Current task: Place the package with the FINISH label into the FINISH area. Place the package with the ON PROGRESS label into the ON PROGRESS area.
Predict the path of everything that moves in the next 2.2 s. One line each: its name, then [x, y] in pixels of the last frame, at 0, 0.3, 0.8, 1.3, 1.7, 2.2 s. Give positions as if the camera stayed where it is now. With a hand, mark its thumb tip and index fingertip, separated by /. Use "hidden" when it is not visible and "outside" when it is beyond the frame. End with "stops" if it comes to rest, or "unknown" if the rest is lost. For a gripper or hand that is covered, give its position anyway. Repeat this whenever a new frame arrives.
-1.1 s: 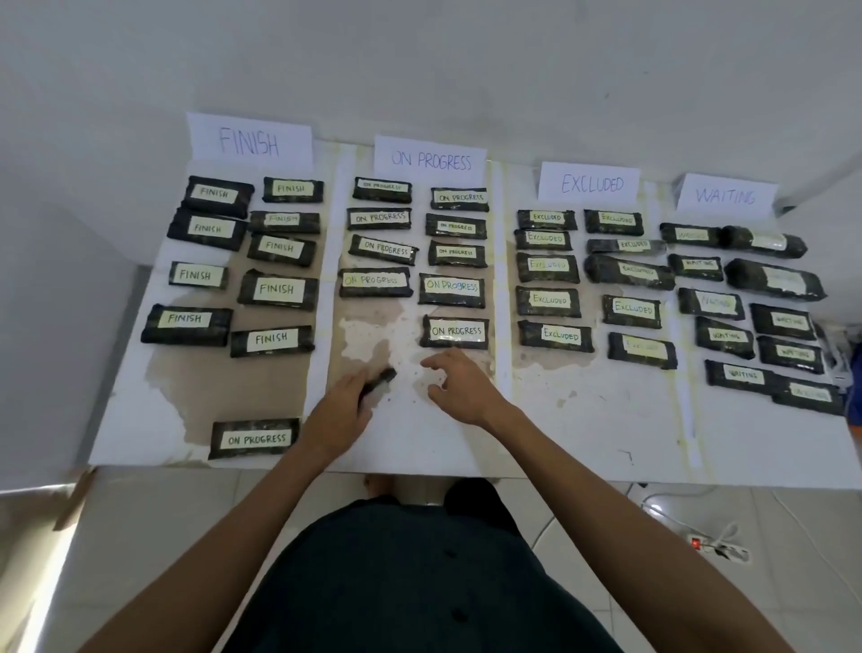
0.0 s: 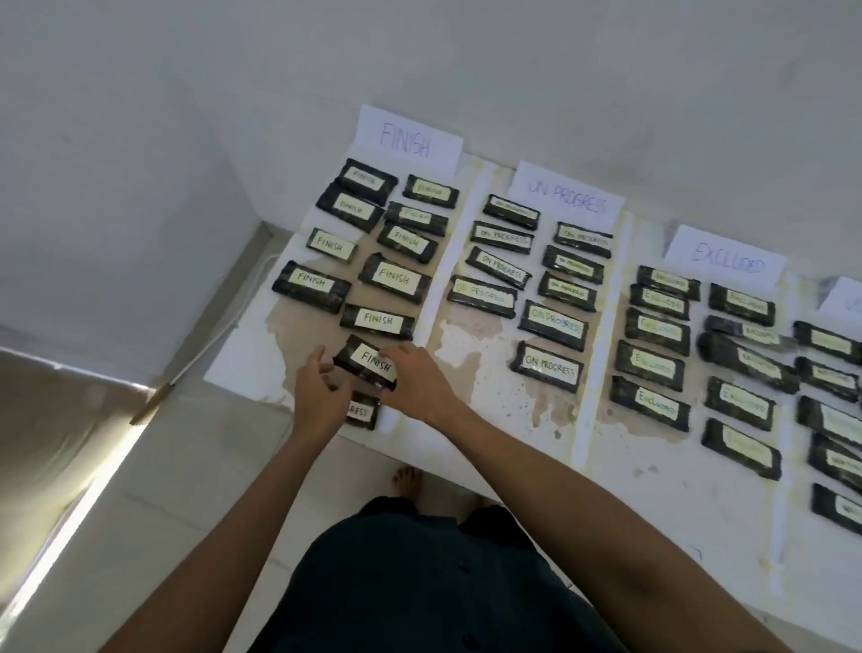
black package with FINISH label: [369, 362] [343, 366] [352, 362] stops
black package with ON PROGRESS label: [349, 408] [344, 408] [354, 407] [407, 378] [482, 334] [487, 342]
left hand: [344, 379]/[321, 346] [316, 424]/[335, 389] [318, 436]/[333, 414] [403, 389]/[405, 365] [470, 347]/[484, 311] [475, 353]/[491, 320]
right hand: [381, 392]/[383, 351] [365, 384]/[358, 363] [409, 380]/[402, 356] [468, 380]/[466, 357] [543, 388]/[541, 362] [550, 385]/[548, 358]

